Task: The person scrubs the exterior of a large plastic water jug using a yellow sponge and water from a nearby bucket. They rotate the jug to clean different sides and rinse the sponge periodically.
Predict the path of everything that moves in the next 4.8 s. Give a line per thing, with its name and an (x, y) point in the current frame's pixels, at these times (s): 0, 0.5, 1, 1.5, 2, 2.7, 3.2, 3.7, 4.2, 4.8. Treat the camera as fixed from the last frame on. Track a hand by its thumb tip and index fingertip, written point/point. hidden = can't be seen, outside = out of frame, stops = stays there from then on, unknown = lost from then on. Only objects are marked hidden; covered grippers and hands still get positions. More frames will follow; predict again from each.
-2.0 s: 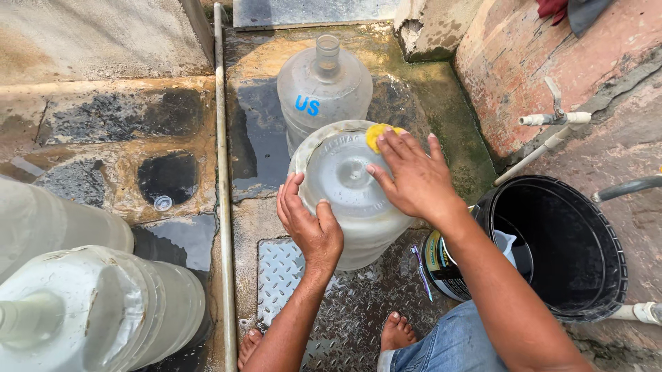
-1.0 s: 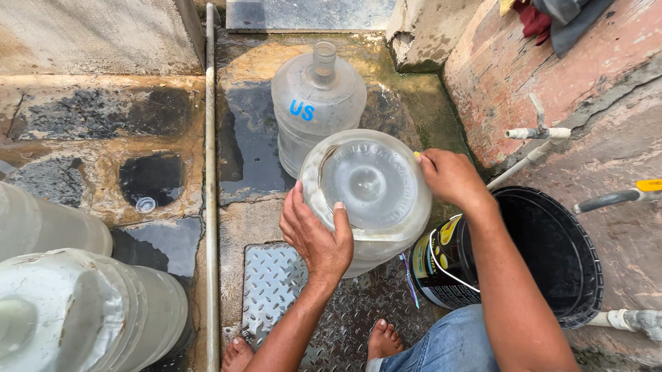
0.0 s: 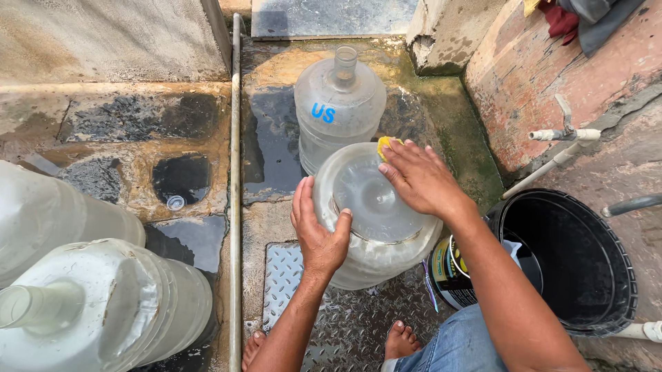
large clear plastic water jug: (374, 214) (373, 213) (359, 210) (366, 210) (359, 208) (345, 195) (373, 210) (359, 212) (371, 216) (359, 213)
yellow sponge: (388, 147) (403, 151) (309, 171) (326, 161) (398, 146) (386, 140) (321, 164) (351, 155) (361, 169) (368, 190)
left hand: (345, 213)/(309, 179) (343, 207)/(308, 173) (329, 202)/(292, 174) (334, 201)/(303, 174) (324, 207)/(297, 175) (313, 193)/(295, 175) (341, 212)/(322, 195) (334, 218)/(315, 189) (342, 222)/(326, 179) (341, 223)/(317, 173)
right hand: (381, 168)/(383, 145) (397, 157)/(405, 143) (324, 206)/(315, 168) (331, 210)/(321, 169) (377, 185)/(385, 157) (393, 164)/(385, 147) (342, 187)/(321, 169) (364, 185)/(343, 168) (371, 184)/(357, 174) (375, 197)/(372, 194)

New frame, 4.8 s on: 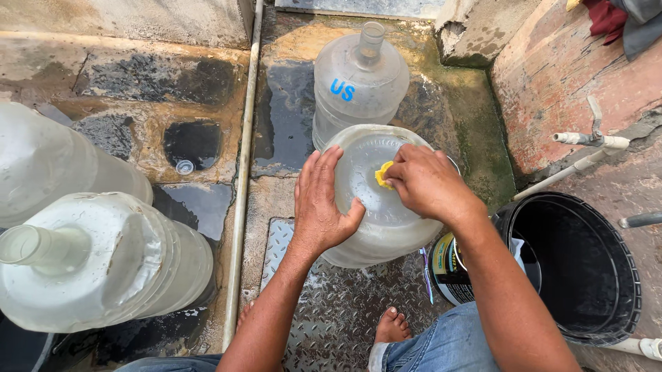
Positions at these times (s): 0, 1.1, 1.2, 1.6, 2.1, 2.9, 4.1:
large clear plastic water jug: (374, 196) (386, 198) (386, 195) (389, 197) (400, 203) (377, 188) (386, 193)
yellow sponge: (386, 175) (353, 182) (364, 179) (407, 140) (414, 133) (443, 177) (450, 186)
left hand: (355, 204)/(337, 151) (353, 200)/(337, 153) (347, 201)/(335, 153) (353, 203)/(353, 158) (365, 211)/(374, 180) (343, 195)/(349, 165) (349, 200)/(358, 170)
right hand: (392, 182)/(389, 178) (366, 195)/(359, 161) (375, 194)/(372, 160) (403, 152)/(409, 122) (421, 139)/(422, 132) (439, 174)/(439, 167) (452, 187)/(451, 179)

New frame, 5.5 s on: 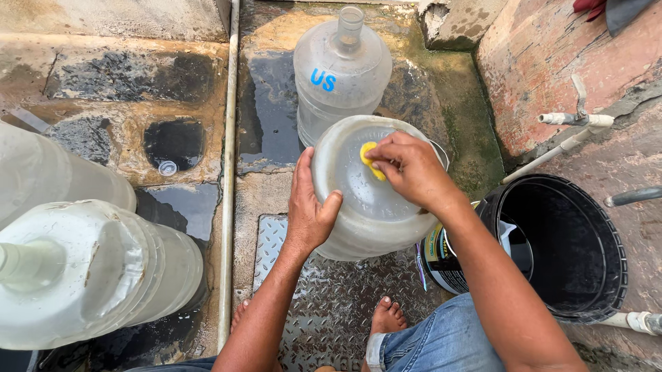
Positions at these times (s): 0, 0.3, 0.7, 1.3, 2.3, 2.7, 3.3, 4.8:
large clear plastic water jug: (374, 188) (377, 188) (374, 187) (370, 186) (374, 173) (374, 175) (370, 189) (366, 192)
yellow sponge: (372, 159) (329, 177) (323, 164) (377, 197) (369, 156) (370, 156) (390, 161) hidden
white plastic water scoop: (507, 237) (507, 237) (507, 237) (507, 237) (507, 237) (507, 252) (572, 201) hidden
left hand: (336, 194)/(307, 150) (333, 195)/(307, 149) (331, 195)/(304, 150) (323, 193)/(297, 150) (370, 187)/(368, 162) (379, 185)/(367, 166) (397, 170)/(380, 158) (324, 174)/(301, 127)
right hand: (376, 163)/(368, 154) (344, 172)/(337, 165) (341, 172)/(325, 162) (379, 195)/(373, 184) (500, 249)/(498, 220) (472, 242)/(474, 238) (558, 232)/(591, 208) (334, 124)/(328, 97)

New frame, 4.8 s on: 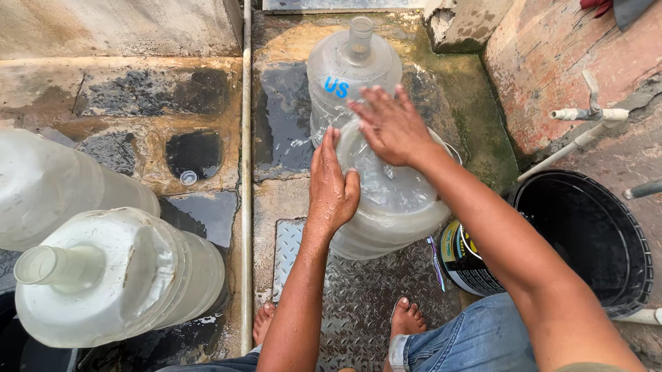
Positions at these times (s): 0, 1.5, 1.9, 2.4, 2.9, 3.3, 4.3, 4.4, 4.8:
large clear plastic water jug: (389, 194) (384, 179) (342, 186) (341, 225) (348, 222) (343, 219) (345, 205) (349, 208) (342, 213)
yellow sponge: hidden (439, 145) (405, 177) (331, 212) (378, 192) (367, 193) (352, 197) stops
left hand: (350, 176)/(328, 133) (339, 164)/(323, 138) (319, 193)/(279, 163) (267, 215)/(267, 212) (294, 222)/(275, 209) (293, 238)/(277, 227) (324, 221)/(312, 203) (337, 209)/(323, 192) (339, 218)/(331, 199)
right hand: (358, 131)/(352, 106) (446, 146)/(438, 121) (408, 179)/(394, 174) (330, 222)/(334, 198) (370, 198)/(384, 179) (367, 200)/(374, 180) (348, 205)/(356, 181) (355, 203)/(365, 179) (351, 209)/(355, 191)

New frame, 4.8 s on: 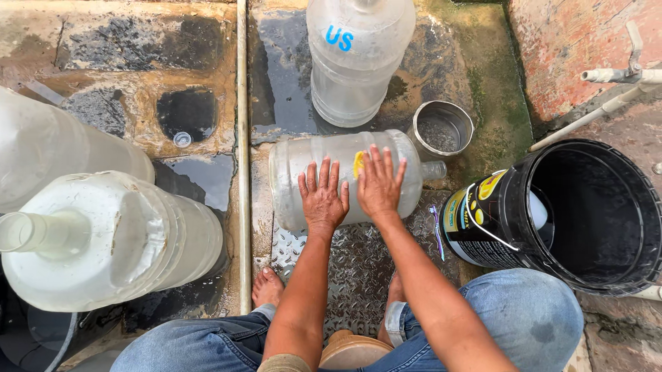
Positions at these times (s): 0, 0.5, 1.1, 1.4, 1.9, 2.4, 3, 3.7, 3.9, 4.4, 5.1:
large clear plastic water jug: (348, 179) (359, 183) (355, 184) (358, 181) (358, 184) (356, 182) (363, 182) (358, 182) (359, 187) (364, 191) (357, 184)
yellow sponge: (360, 164) (352, 171) (372, 162) (376, 161) (372, 166) (320, 173) (372, 161) (388, 150) (348, 164) (352, 164) (337, 167)
left hand: (344, 185)/(336, 164) (353, 211)/(340, 189) (383, 241)/(375, 238) (401, 365)/(393, 359) (346, 163)/(334, 147) (335, 207)/(316, 188) (332, 203)/(317, 191) (330, 211)/(317, 193) (331, 215)/(319, 204) (329, 221)/(306, 209) (342, 200)/(327, 178)
right hand: (358, 175)/(363, 155) (361, 174)/(366, 148) (370, 173)/(380, 150) (375, 175)/(375, 157) (376, 179)/(380, 156) (323, 184)/(332, 159) (361, 178)/(377, 156) (383, 161)/(392, 146) (340, 188)/(347, 162) (343, 183)/(359, 159) (348, 183)/(355, 164)

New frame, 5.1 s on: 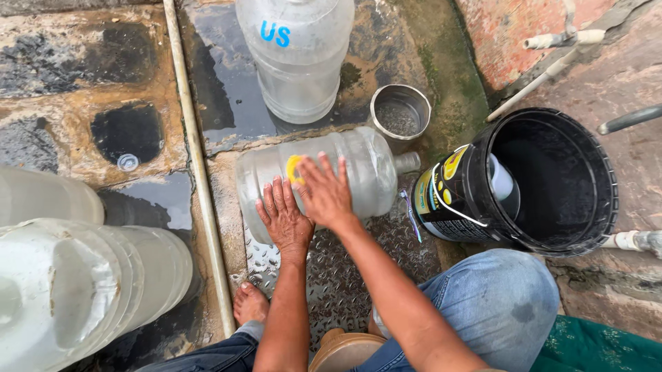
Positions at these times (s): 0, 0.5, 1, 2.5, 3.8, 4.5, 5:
large clear plastic water jug: (320, 183) (314, 185) (318, 187) (304, 180) (295, 190) (293, 200) (294, 192)
yellow sponge: (296, 168) (286, 175) (280, 186) (320, 158) (297, 161) (345, 159) (251, 165)
left hand: (306, 202)/(288, 181) (310, 221)/(284, 206) (303, 212)/(284, 200) (354, 188)/(335, 161) (329, 185)/(310, 160) (374, 181)/(358, 157) (298, 177)/(272, 159)
right hand: (309, 183)/(315, 163) (293, 194)/(300, 166) (290, 201)/(287, 174) (337, 203)/(359, 185) (364, 182)/(375, 174) (352, 186)/(367, 174) (353, 197)/(373, 185)

